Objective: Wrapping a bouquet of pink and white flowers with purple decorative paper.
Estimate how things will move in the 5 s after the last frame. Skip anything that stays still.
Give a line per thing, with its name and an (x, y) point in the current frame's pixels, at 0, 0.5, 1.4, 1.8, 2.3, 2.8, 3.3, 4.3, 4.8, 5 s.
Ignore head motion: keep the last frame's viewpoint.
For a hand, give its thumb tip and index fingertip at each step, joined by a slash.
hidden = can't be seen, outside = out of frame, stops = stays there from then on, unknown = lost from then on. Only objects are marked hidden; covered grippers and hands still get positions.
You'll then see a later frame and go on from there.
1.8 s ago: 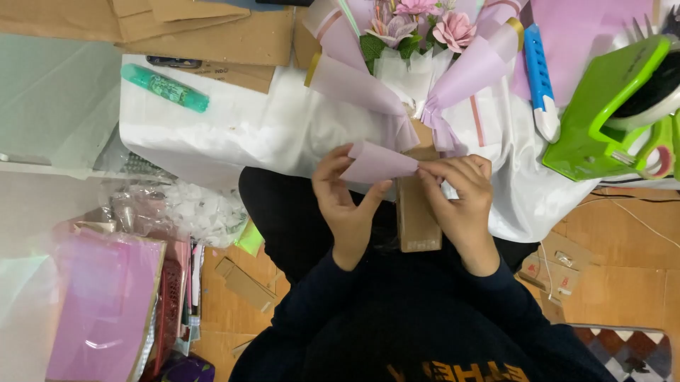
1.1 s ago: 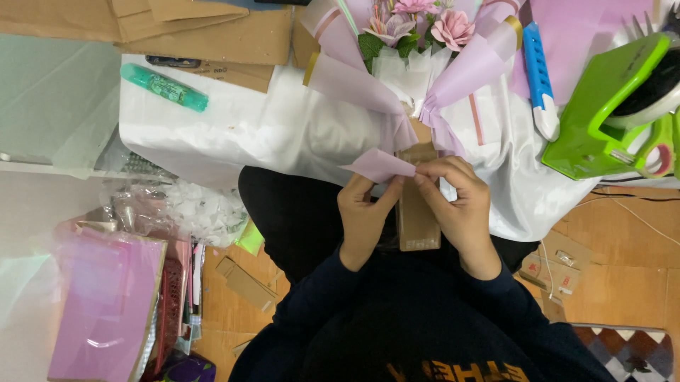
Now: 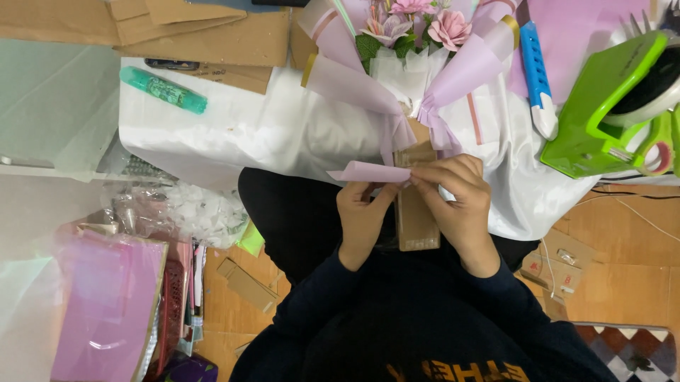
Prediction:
small purple wrapping paper piece: (372, 173) (370, 157) (378, 97) (386, 106) (398, 92) (380, 143) (409, 175) (403, 164) (409, 177) (407, 186)
left hand: (399, 180)/(392, 162) (401, 179)/(383, 154) (414, 160)/(385, 136) (417, 165)/(393, 143) (413, 162)/(383, 130) (407, 173)/(396, 155) (420, 194)/(411, 174) (406, 182)/(401, 167) (411, 179)/(405, 163) (407, 176)/(403, 160)
right hand: (412, 175)/(411, 169) (412, 176)/(409, 169) (421, 118)/(424, 116) (427, 127)/(431, 131) (427, 125)/(431, 130) (413, 174)/(420, 167) (419, 186)/(427, 179) (414, 178)/(415, 173) (420, 174)/(418, 170) (417, 169)/(418, 167)

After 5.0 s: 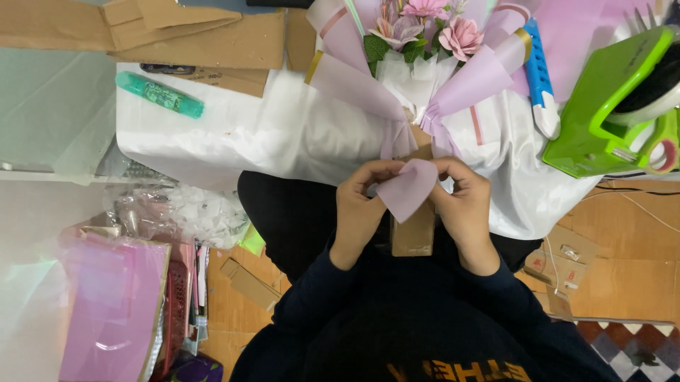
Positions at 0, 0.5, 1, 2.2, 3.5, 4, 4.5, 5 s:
small purple wrapping paper piece: (407, 189) (401, 164) (383, 171) (380, 198) (385, 172) (383, 174) (380, 160) (397, 194)
left hand: (406, 179)/(402, 162) (412, 175)/(397, 162) (407, 171)/(395, 164) (405, 182)/(405, 173) (391, 178)/(385, 164) (389, 175)/(384, 160) (407, 187)/(382, 150) (417, 204)/(401, 176)
right hand: (417, 171)/(418, 169) (413, 173)/(417, 170) (409, 185)/(412, 173) (411, 175)/(412, 171) (425, 185)/(428, 179) (421, 180)/(423, 174) (408, 199)/(418, 184) (416, 199)/(420, 195)

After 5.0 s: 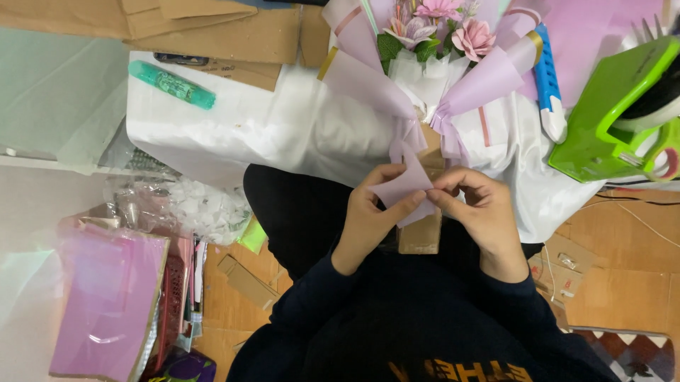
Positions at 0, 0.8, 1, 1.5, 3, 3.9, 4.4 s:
small purple wrapping paper piece: (407, 189) (407, 247) (408, 263) (405, 269) (407, 255) (402, 259) (343, 251)
left hand: (428, 198)/(412, 170) (431, 229)/(418, 214) (433, 251)/(421, 239) (429, 256)/(420, 227) (422, 258)/(401, 229) (415, 247)/(402, 236) (345, 219)/(336, 220)
right hand: (425, 194)/(430, 190) (432, 244)/(429, 242) (424, 259)/(427, 244) (418, 260)/(423, 256) (425, 276)/(439, 250) (415, 263)/(419, 256) (435, 254)/(439, 251)

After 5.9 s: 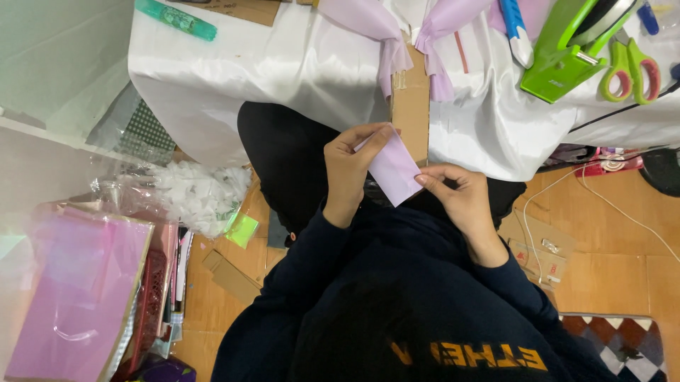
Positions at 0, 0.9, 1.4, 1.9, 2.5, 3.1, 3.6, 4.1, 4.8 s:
small purple wrapping paper piece: (392, 167) (409, 152) (416, 156) (424, 195) (427, 151) (423, 151) (413, 142) (407, 139) (412, 148)
left hand: (392, 126)/(386, 122) (422, 170)/(411, 165) (431, 174)/(420, 167) (426, 175)/(426, 159) (434, 182)/(424, 171) (435, 179)/(425, 170) (427, 175)/(417, 168) (430, 170)/(416, 159) (426, 168)/(413, 161)
right hand: (415, 175)/(416, 170) (431, 174)/(433, 166) (432, 169)/(435, 167) (436, 170)/(437, 164) (438, 162)/(440, 166) (439, 158)/(440, 163) (431, 167)/(436, 161) (427, 167)/(431, 161) (427, 164)/(428, 162)

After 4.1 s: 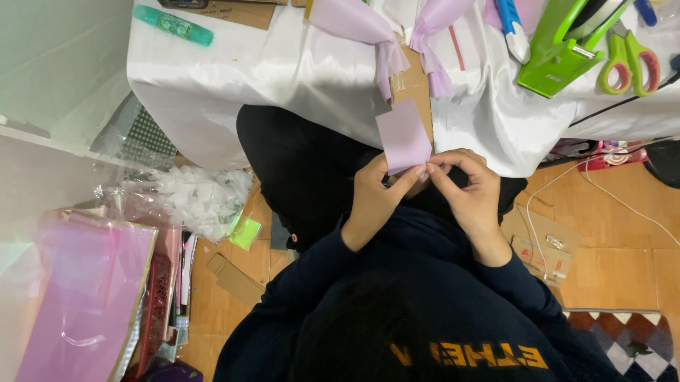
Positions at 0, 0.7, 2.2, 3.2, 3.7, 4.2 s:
small purple wrapping paper piece: (404, 137) (410, 146) (405, 135) (394, 160) stops

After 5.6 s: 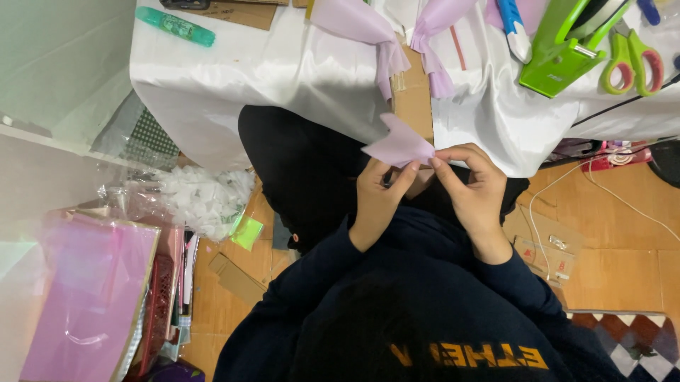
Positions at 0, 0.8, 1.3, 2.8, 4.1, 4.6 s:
small purple wrapping paper piece: (399, 144) (395, 134) (393, 139) (394, 119) (394, 14) (393, 6)
left hand: (420, 165)/(410, 151) (420, 160)/(413, 151) (423, 166)/(412, 155) (413, 136)/(379, 100) (404, 19)/outside (402, 20)/outside
right hand: (431, 158)/(435, 153) (426, 159)/(428, 158) (426, 161)/(428, 158) (430, 137)/(431, 134) (424, 49)/(421, 44) (427, 36)/(425, 35)

